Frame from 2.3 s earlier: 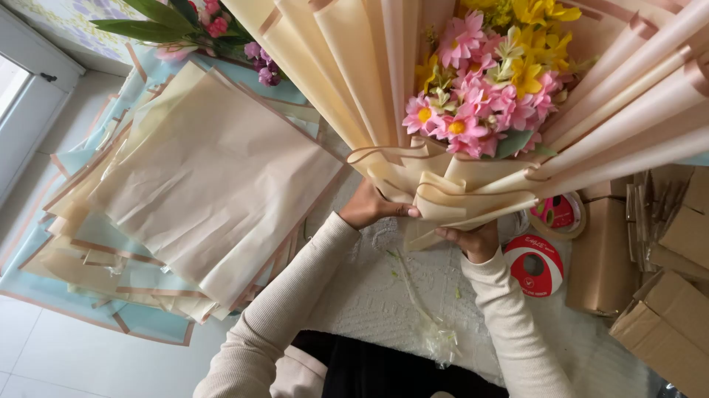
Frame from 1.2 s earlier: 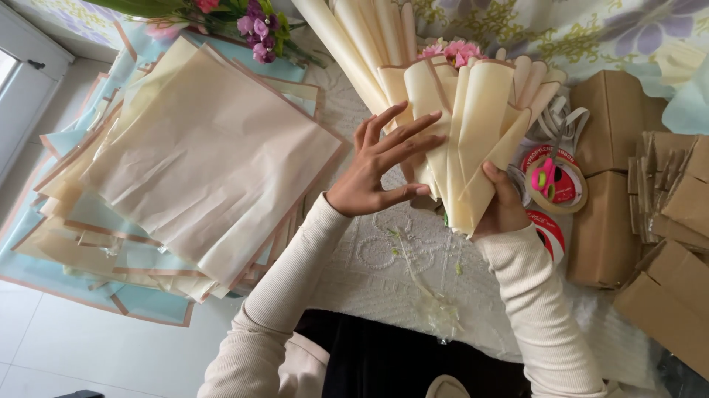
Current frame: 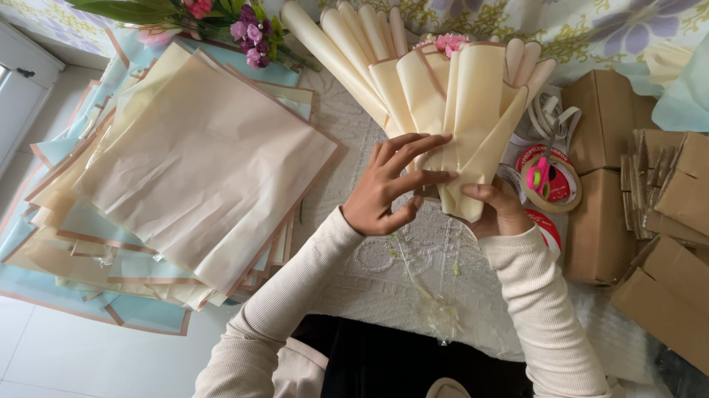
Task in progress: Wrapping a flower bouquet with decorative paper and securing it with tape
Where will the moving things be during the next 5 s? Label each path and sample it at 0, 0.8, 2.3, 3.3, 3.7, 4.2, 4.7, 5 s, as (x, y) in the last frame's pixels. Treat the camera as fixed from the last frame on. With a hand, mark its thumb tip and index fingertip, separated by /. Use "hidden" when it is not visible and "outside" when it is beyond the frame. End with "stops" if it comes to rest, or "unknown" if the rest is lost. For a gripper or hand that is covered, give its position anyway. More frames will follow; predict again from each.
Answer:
flower bouquet wrapped in cream paper: (443, 105) (438, 110) (429, 123) (438, 102) (436, 100) (446, 84) (451, 64) (447, 59)
left hand: (422, 201)/(453, 179) (429, 206)/(446, 200) (412, 239)/(393, 200) (423, 195)/(434, 190) (429, 198)/(423, 188) (450, 175)/(452, 150) (465, 134)/(476, 112) (467, 116)/(480, 123)
right hand: (466, 184)/(460, 158) (455, 191)/(457, 166) (409, 243)/(426, 208) (434, 209)/(443, 179) (431, 232)/(437, 189) (460, 183)/(449, 177) (487, 148)/(469, 143) (488, 133)/(478, 135)

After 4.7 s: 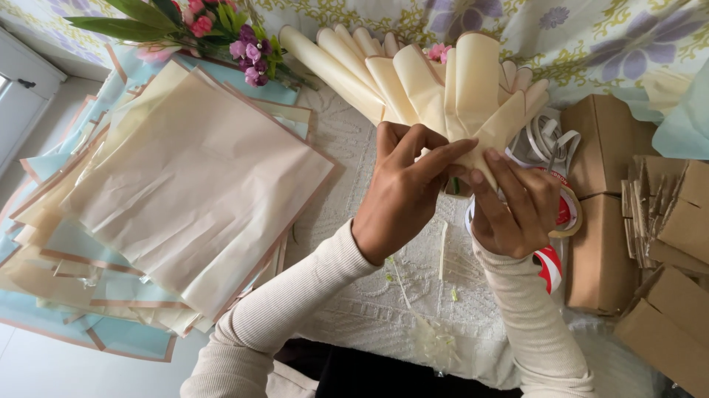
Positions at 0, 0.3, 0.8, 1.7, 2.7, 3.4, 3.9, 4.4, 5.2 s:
flower bouquet wrapped in cream paper: (445, 94) (441, 89) (445, 96) (432, 119) (434, 104) (434, 108) (428, 101) (429, 106) (427, 130)
left hand: (460, 164)/(471, 142) (462, 147)/(476, 153) (459, 174)/(473, 160) (428, 215)/(395, 188) (420, 176)/(391, 167) (428, 180)/(389, 171) (419, 182)/(386, 173) (421, 188)/(388, 180) (387, 234)/(388, 210)
right hand: (482, 180)/(464, 173) (483, 163)/(473, 165) (478, 167)/(487, 158) (438, 223)/(434, 226) (434, 201)/(432, 189) (446, 208)/(429, 192) (425, 176)/(412, 177) (433, 195)/(405, 183) (405, 240)/(396, 234)

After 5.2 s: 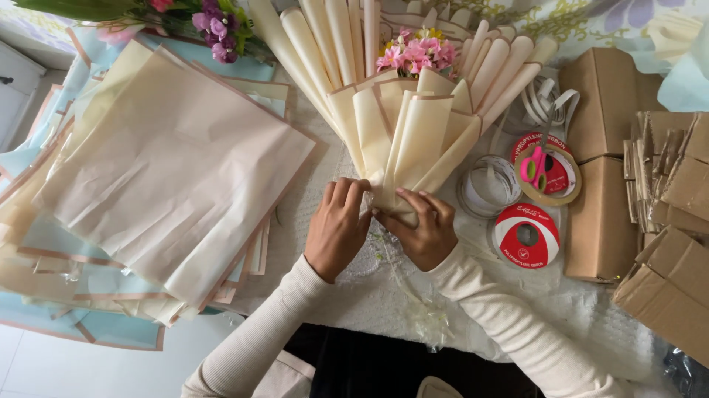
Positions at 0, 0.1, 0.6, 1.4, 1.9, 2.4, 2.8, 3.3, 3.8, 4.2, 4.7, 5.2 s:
pink-handled scissors: (538, 153) (538, 153) (540, 154) (588, 159) (509, 184) (499, 182) (495, 191) (499, 192) (493, 192) (507, 183) (489, 190) (518, 162)
roll of clear tape: (548, 176) (548, 176) (545, 173) (552, 144) (472, 150) (469, 146) (467, 153) (468, 155) (468, 156) (475, 154) (471, 155) (493, 167)
left hand: (370, 214)/(368, 189) (372, 219)/(368, 193) (510, 206)/(516, 188) (546, 179)/(550, 161) (440, 177)/(452, 152) (441, 162)/(446, 145) (436, 161)/(436, 155) (441, 165)/(442, 145) (435, 158)/(434, 157) (434, 155)/(434, 134) (434, 157)/(432, 154) (504, 156)/(502, 148)
right hand: (387, 220)/(378, 214) (389, 221)/(379, 216) (538, 162)/(547, 162) (552, 193)/(572, 160) (486, 154)/(495, 132) (464, 153)/(477, 168) (465, 169)/(483, 168) (469, 173)/(489, 152) (442, 181)/(494, 158) (429, 189)/(508, 160) (422, 179)/(494, 167) (473, 179)/(496, 162)

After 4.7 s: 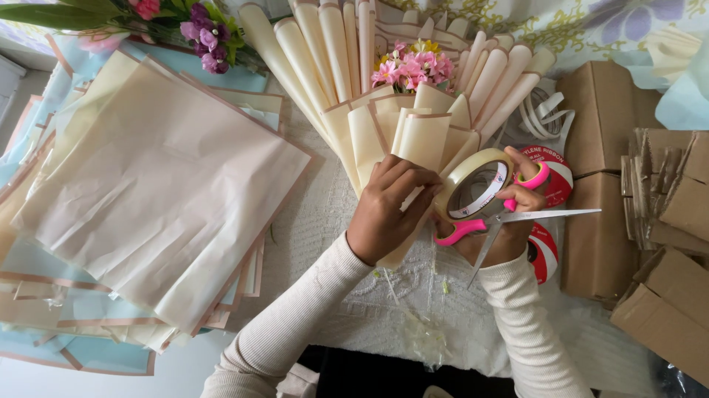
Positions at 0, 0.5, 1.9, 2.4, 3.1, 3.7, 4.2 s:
pink-handled scissors: (495, 220) (522, 186) (526, 205) (518, 201) (513, 200) (507, 191) (510, 187)
roll of clear tape: (477, 186) (498, 196) (473, 197) (468, 205) (458, 203) (461, 200) (461, 197)
left hand: (438, 185)/(437, 182) (514, 195)/(512, 186) (501, 158)/(506, 151) (505, 163)/(510, 163) (459, 190)/(535, 122) (467, 173)/(515, 116) (472, 179)/(512, 118)
right hand: (425, 206)/(499, 195) (476, 204)/(498, 183) (509, 241)/(522, 195) (521, 222)/(522, 195) (516, 217)/(515, 204) (502, 227)/(517, 189) (504, 223)/(516, 186)

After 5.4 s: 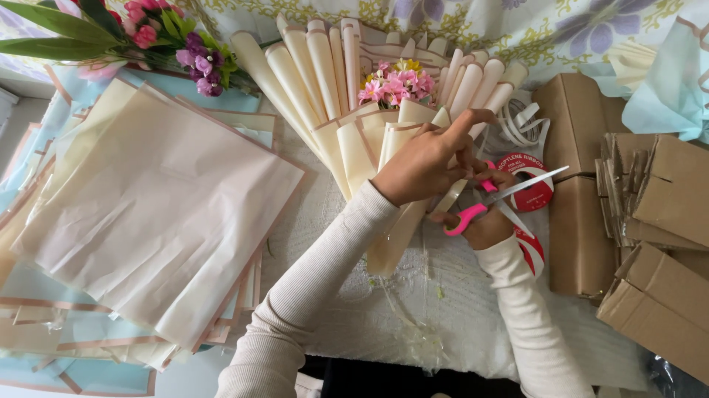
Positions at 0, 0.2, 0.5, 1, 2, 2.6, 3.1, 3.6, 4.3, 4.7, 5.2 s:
pink-handled scissors: (491, 200) (490, 183) (504, 187) (494, 210) (508, 199) (495, 221) stops
roll of clear tape: (450, 196) (446, 201) (442, 200) (445, 202) (481, 175) (480, 194) stops
strip of clear tape: hidden hidden hidden hidden (467, 162) (485, 166) (488, 149) (478, 150) (469, 159) (461, 146) (460, 138)
left hand: (465, 176)/(492, 123) (470, 176)/(498, 121) (461, 177)/(496, 117) (473, 160)/(495, 118) (462, 166)/(479, 98) (454, 165)/(481, 123) (462, 162)/(498, 125) (456, 155)/(450, 56) (443, 162)/(464, 67) (430, 147)/(446, 62) (430, 142)/(439, 63)
right hand: (429, 221)/(477, 180) (446, 192)/(477, 174) (456, 213)/(490, 176) (497, 248)/(499, 213) (487, 222)/(526, 210) (518, 173)/(523, 167) (512, 133)/(522, 126) (507, 173)/(508, 148) (487, 174)/(497, 111) (501, 161)/(516, 118) (497, 169)/(568, 61)

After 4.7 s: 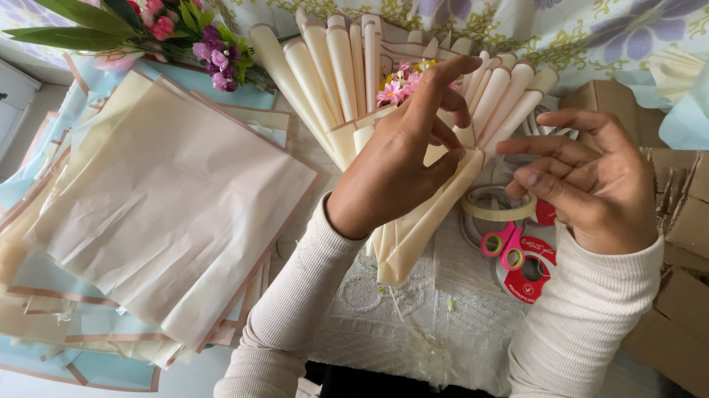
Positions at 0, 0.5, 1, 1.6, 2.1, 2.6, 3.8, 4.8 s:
strip of clear tape: (483, 155) (483, 147) (495, 155) (497, 153) (487, 154) (486, 153) (491, 160) (475, 150)
left hand: (449, 154)/(473, 66) (449, 149)/(464, 67) (472, 169)/(494, 88) (466, 168)/(490, 95) (460, 166)/(490, 92) (455, 164)/(488, 94) (492, 158)/(484, 88) (483, 131)/(459, 57)
right hand: (525, 173)/(544, 127) (520, 181)/(606, 69) (525, 160)/(578, 88) (522, 150)/(581, 117) (507, 146)/(574, 125) (503, 145)/(572, 133) (492, 153)/(567, 121) (478, 180)/(473, 174)

